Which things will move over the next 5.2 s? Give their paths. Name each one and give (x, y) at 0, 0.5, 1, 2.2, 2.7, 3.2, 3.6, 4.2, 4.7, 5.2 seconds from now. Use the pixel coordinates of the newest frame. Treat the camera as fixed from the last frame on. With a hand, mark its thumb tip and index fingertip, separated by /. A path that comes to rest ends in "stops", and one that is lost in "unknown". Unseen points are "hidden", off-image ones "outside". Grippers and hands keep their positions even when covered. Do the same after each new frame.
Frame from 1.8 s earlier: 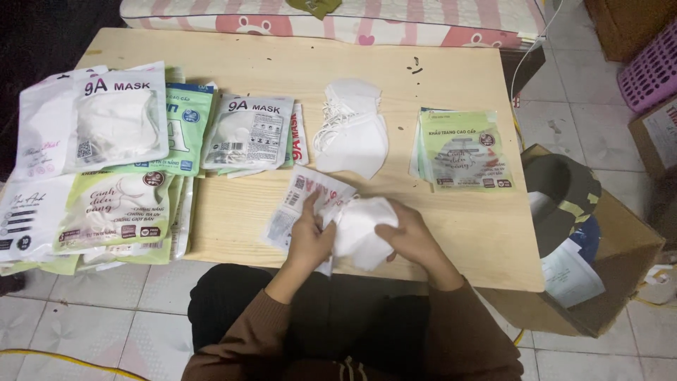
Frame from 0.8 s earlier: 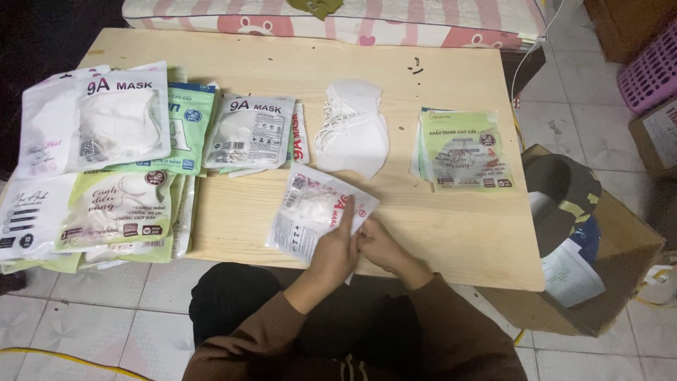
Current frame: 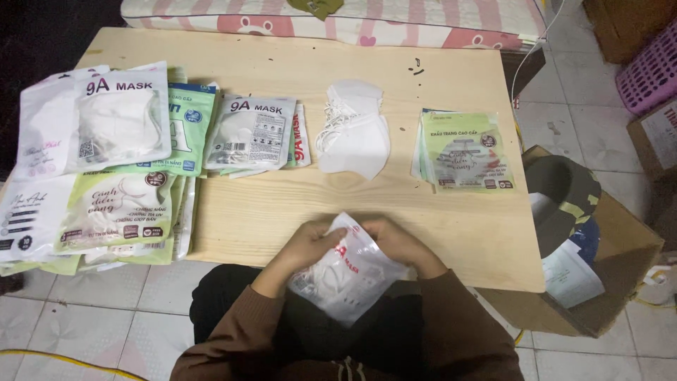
white 9A mask bag with red lettering: (347, 269) (323, 226) (310, 177) (217, 107) stops
stack of white face masks: (354, 147) (354, 147) (354, 147) (354, 147) (343, 142) (340, 161) (343, 174) (346, 174) (328, 194) (328, 213)
left hand: (346, 233)/(348, 240) (313, 197)/(321, 205) (279, 166)/(269, 154) (318, 184)/(319, 172) (326, 181)/(329, 172) (323, 187)/(329, 181) (323, 187)/(328, 182) (323, 191)/(328, 184) (321, 184)/(317, 164) (326, 199)/(332, 202)
right hand: (351, 253)/(348, 242) (368, 202)/(372, 191) (366, 198)/(371, 191) (389, 132)/(395, 123) (359, 165)/(388, 137) (371, 168)/(385, 152) (376, 182)/(382, 169) (374, 178)/(385, 164) (353, 195)/(354, 188) (351, 219)/(350, 209)

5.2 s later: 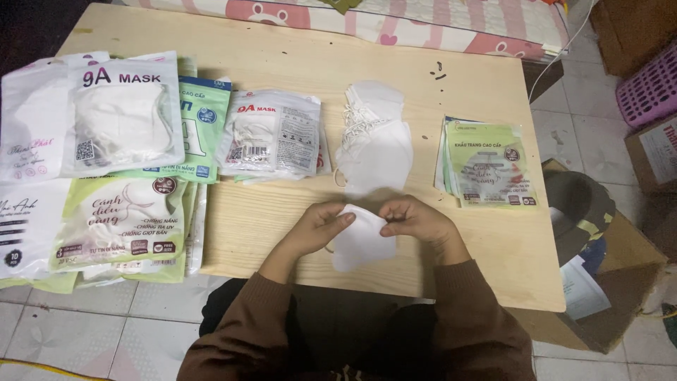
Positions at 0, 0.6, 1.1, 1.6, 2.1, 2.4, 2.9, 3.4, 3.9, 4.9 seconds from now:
stack of white face masks: (362, 237) (357, 240) (357, 238) (353, 241) (349, 235) (348, 235) (338, 240) (353, 240) (353, 235) (348, 238)
white face mask: (376, 159) (376, 159) (376, 159) (376, 159) (374, 158) (372, 161) (375, 234) hidden hidden hidden
white face mask: hidden hidden hidden hidden hidden hidden hidden (374, 151) (373, 152) (386, 195)
left hand: (352, 217)/(358, 219) (347, 203)/(358, 206) (348, 207)/(358, 205) (354, 208)/(361, 206) (345, 202)/(353, 200) (344, 203)/(354, 199) (338, 199)/(348, 198) (344, 199)/(354, 200) stops
right hand: (377, 237)/(375, 227) (357, 215)/(359, 197) (368, 212)/(370, 206) (362, 206)/(363, 201) (385, 160)/(404, 140) (397, 154)/(401, 149) (375, 202)/(376, 194) (357, 207)/(361, 210) (390, 150)/(408, 136) (401, 181)/(404, 176)

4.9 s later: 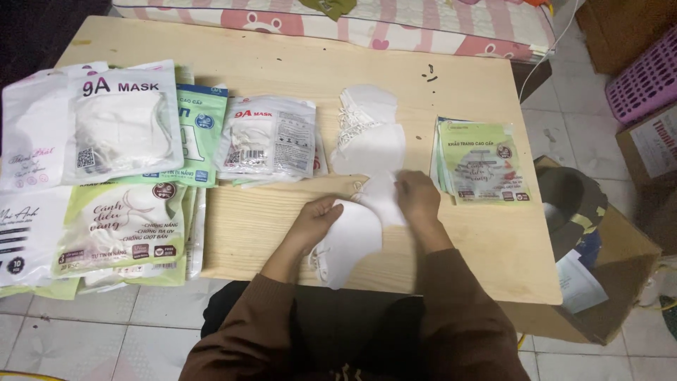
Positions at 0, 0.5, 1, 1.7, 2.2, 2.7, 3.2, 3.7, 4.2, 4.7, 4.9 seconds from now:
white face mask: (383, 197) (385, 228) hidden hidden hidden hidden hidden hidden hidden hidden hidden
white face mask: hidden hidden (387, 187) (384, 196) (405, 178) hidden hidden hidden hidden hidden hidden
white face mask: hidden hidden hidden hidden hidden (371, 154) (371, 154) (367, 154) (368, 154) (385, 203) hidden
right hand: (397, 183)/(401, 178) (395, 181)/(392, 180) (358, 204)/(362, 200) (391, 192)/(403, 177) (427, 168)/(436, 162) (360, 204)/(361, 200) (353, 202)/(355, 197) (384, 154)/(401, 141) (392, 161)/(412, 143) (401, 180)/(403, 176) (367, 208)/(363, 200)

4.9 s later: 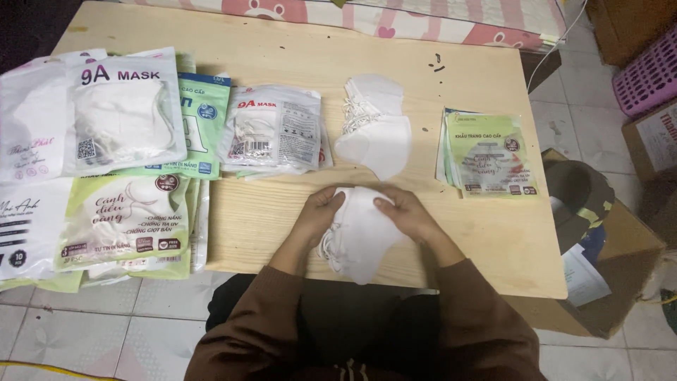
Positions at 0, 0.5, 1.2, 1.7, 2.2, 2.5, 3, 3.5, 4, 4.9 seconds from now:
white face mask: (376, 147) (376, 147) (374, 146) (402, 160) (392, 182) (400, 177) (367, 219) hidden hidden hidden
right hand: (373, 202)/(369, 193) (367, 202)/(366, 203) (390, 157)/(407, 145) (419, 159)/(430, 144) (415, 176)/(417, 161) (430, 161)/(428, 156) (370, 197)/(373, 193) (361, 198)/(364, 199) (407, 185)/(430, 164) (360, 213)/(360, 198)

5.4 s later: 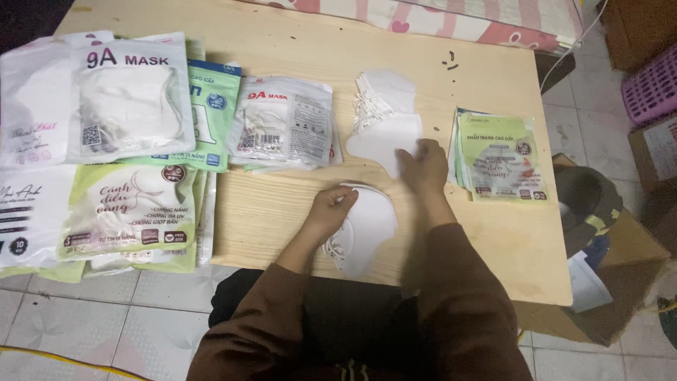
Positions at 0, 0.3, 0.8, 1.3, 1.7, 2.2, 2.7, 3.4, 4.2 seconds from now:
white face mask: (385, 144) (382, 142) (401, 179) hidden hidden hidden hidden hidden hidden
white face mask: hidden hidden hidden (386, 140) (386, 140) (383, 141) (409, 160) (413, 173) hidden
left hand: (356, 190)/(361, 193) (355, 191)/(360, 193) (348, 188)/(354, 190) (347, 186)/(355, 188) (347, 189)/(350, 186) (346, 189)/(349, 184) (341, 185)/(345, 180) (340, 185)/(348, 183) (345, 185)/(352, 186)
right hand: (399, 151)/(419, 143) (398, 154)/(418, 140) (417, 163)/(422, 160) (375, 200)/(374, 197) (393, 169)/(398, 167) (398, 158)/(419, 149) (438, 164)/(443, 153) (451, 162)/(450, 159) (379, 192)/(376, 196)

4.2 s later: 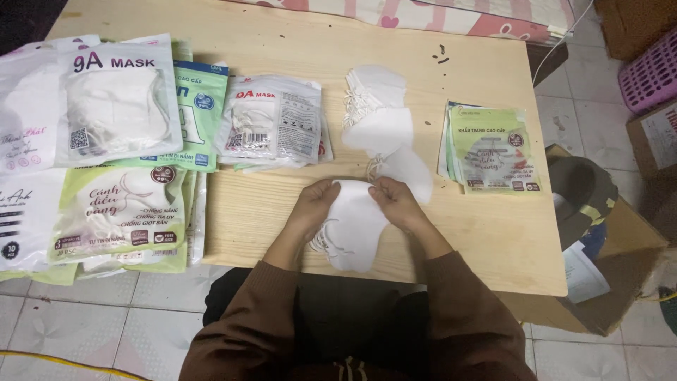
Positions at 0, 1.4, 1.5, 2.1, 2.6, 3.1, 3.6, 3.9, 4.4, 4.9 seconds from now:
white face mask: (405, 171) (400, 177) (399, 176) (415, 163) (365, 211) hidden hidden hidden hidden hidden
white face mask: hidden hidden hidden hidden (380, 135) (380, 135) (380, 135) (380, 135) (380, 135) (391, 161)
right hand: (374, 191)/(371, 195) (415, 183)/(434, 163) (414, 183)/(432, 162) (440, 155)/(452, 144) (386, 183)/(391, 178) (377, 191)/(384, 187) (379, 186)/(383, 178) (376, 189)/(380, 186) (391, 166)/(395, 153) (418, 171)/(414, 171)

